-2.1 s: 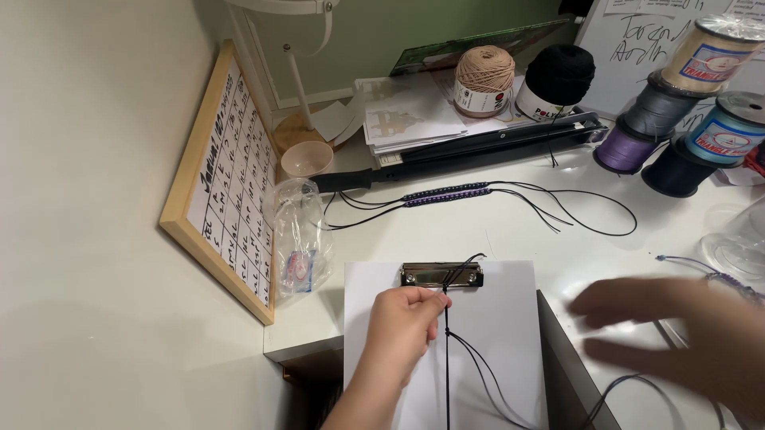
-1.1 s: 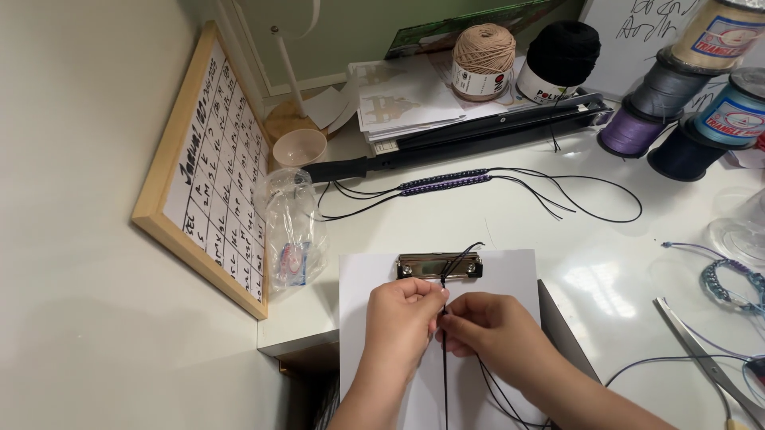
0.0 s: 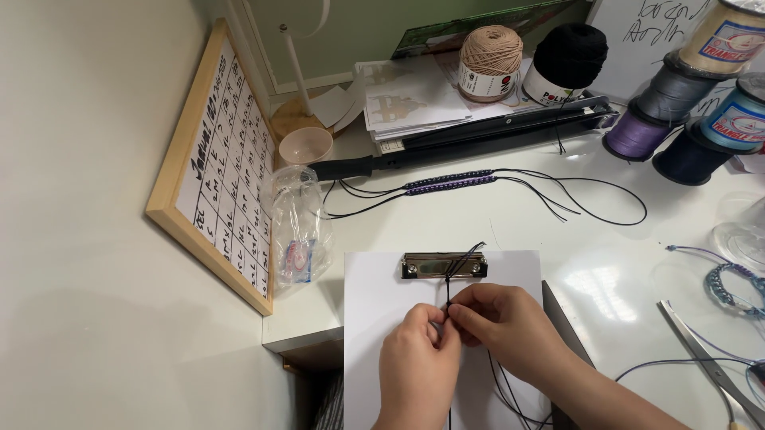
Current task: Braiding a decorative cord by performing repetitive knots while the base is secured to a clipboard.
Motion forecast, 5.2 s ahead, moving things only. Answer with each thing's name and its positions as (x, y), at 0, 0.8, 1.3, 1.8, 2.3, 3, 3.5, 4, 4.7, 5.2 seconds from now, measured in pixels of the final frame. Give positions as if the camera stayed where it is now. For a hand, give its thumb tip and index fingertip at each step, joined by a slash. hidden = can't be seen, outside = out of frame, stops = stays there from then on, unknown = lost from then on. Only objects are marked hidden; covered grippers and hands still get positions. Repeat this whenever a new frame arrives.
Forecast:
black working cord: (500, 382) (497, 373) (499, 378) (507, 379) (511, 383) (517, 385) (514, 384) (529, 395) (528, 390) (528, 384)
left hand: (447, 327)/(445, 327) (445, 311)/(448, 317) (452, 303)/(453, 307) (442, 297)/(451, 307) (453, 305)/(454, 315) (450, 307)/(452, 314) (445, 297)/(450, 307) (448, 295)/(453, 306) (450, 311)/(448, 314) (443, 315)/(445, 305)
right hand: (454, 311)/(448, 324) (455, 297)/(455, 314) (461, 301)/(459, 312) (468, 304)/(466, 318) (466, 304)/(463, 317) (489, 304)/(477, 313) (471, 305)/(459, 309) (465, 300)/(463, 314) (460, 304)/(458, 317) (461, 301)/(458, 310)

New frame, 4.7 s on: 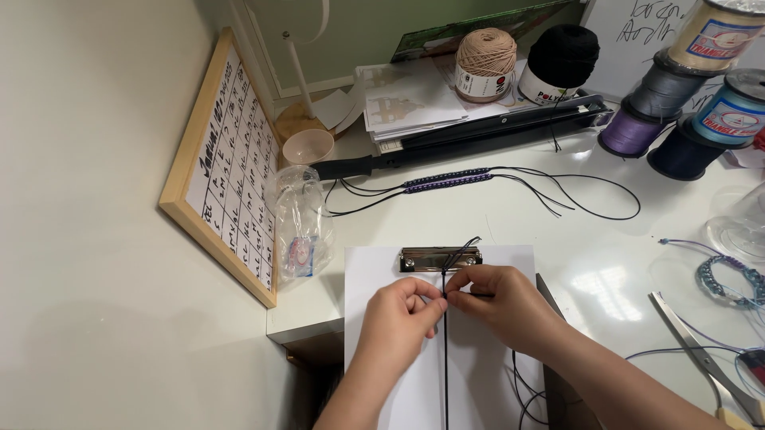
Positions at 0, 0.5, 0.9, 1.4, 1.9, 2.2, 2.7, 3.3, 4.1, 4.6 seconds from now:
right hand: (453, 296)/(451, 308) (454, 293)/(451, 302) (456, 293)/(450, 300) (454, 294)/(454, 300) (464, 298)/(458, 305) (466, 297)/(460, 292) (467, 295)/(459, 302) (455, 293)/(453, 302) stops

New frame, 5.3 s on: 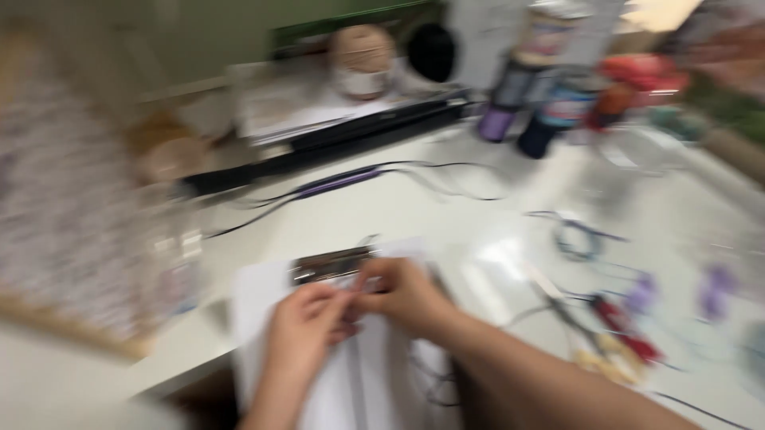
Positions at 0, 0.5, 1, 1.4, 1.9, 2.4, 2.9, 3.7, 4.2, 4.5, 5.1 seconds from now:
left hand: (347, 295)/(345, 296) (342, 291)/(347, 297) (337, 294)/(348, 304) (338, 294)/(345, 303) (340, 294)/(347, 301) (339, 290)/(345, 298) (340, 293)/(344, 300) (340, 294)/(349, 301) (340, 295)/(347, 300) (342, 298)/(346, 302) (345, 308)/(349, 311)
right hand: (346, 301)/(352, 296) (357, 292)/(360, 294) (356, 289)/(361, 294) (356, 291)/(361, 293) (358, 294)/(364, 296) (357, 296)/(363, 299) (357, 297)/(360, 302) (366, 287)/(363, 297) (370, 289)/(367, 298) (366, 290)/(368, 298) (366, 295)/(356, 300)

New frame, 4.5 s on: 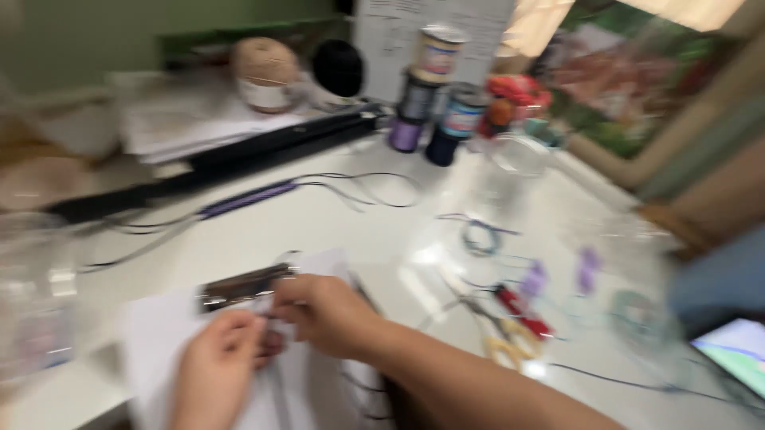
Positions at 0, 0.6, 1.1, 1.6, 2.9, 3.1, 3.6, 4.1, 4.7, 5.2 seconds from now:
black working cord: (356, 382) (333, 381) (334, 382) (335, 384) (333, 388) (329, 385) (339, 396) (333, 400) (324, 401) (325, 403)
left hand: (260, 323)/(265, 327) (258, 334)/(263, 337) (257, 333)/(260, 330) (261, 340)/(265, 345) outside outside (238, 339)/(240, 334) (244, 333)/(249, 327) stops
right hand: (283, 311)/(285, 319) (283, 317)/(271, 323) (280, 319)/(270, 324) (282, 319)/(274, 325) (294, 332)/(299, 331) (323, 308)/(331, 298) (303, 330)/(298, 315) (289, 329)/(279, 315) (274, 325)/(264, 323) (277, 324)/(269, 315)

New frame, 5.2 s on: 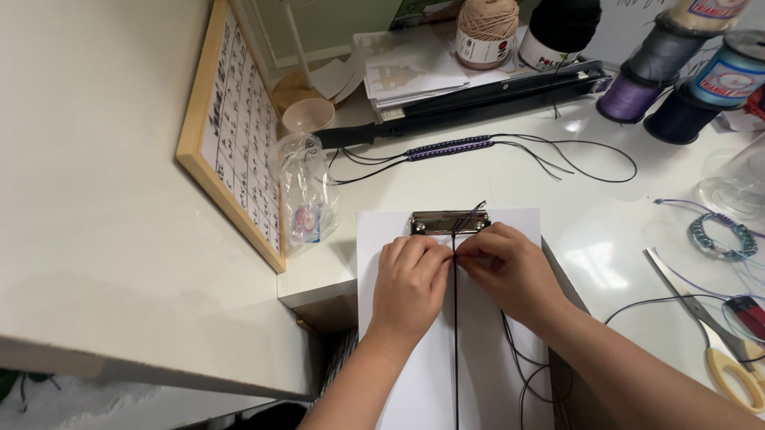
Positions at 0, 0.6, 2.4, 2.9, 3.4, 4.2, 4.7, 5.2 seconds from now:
black working cord: (512, 344) (510, 337) (633, 388) stops
light blue cord: (747, 281) (747, 281) hidden outside outside outside outside outside
right hand: (466, 264)/(460, 255) (475, 269)/(469, 253) (756, 295)/outside outside outside unknown

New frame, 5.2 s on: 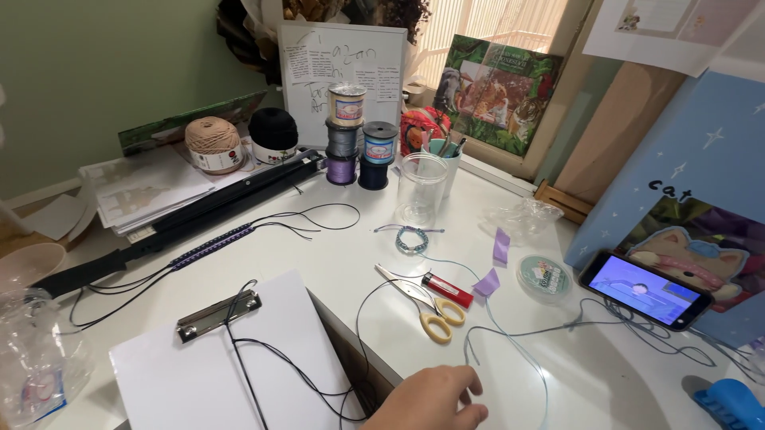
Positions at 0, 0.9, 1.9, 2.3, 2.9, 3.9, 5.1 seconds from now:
light blue cord: (516, 346) (489, 319) (405, 353) (393, 371) (341, 353) (340, 343) (326, 368)
left hand: (483, 411)/(475, 394) (461, 407)/(475, 395) (387, 300)/(390, 278) (345, 312)/(349, 305) (335, 319)/(341, 314) (327, 328)/(313, 301) (323, 338)/(331, 331)

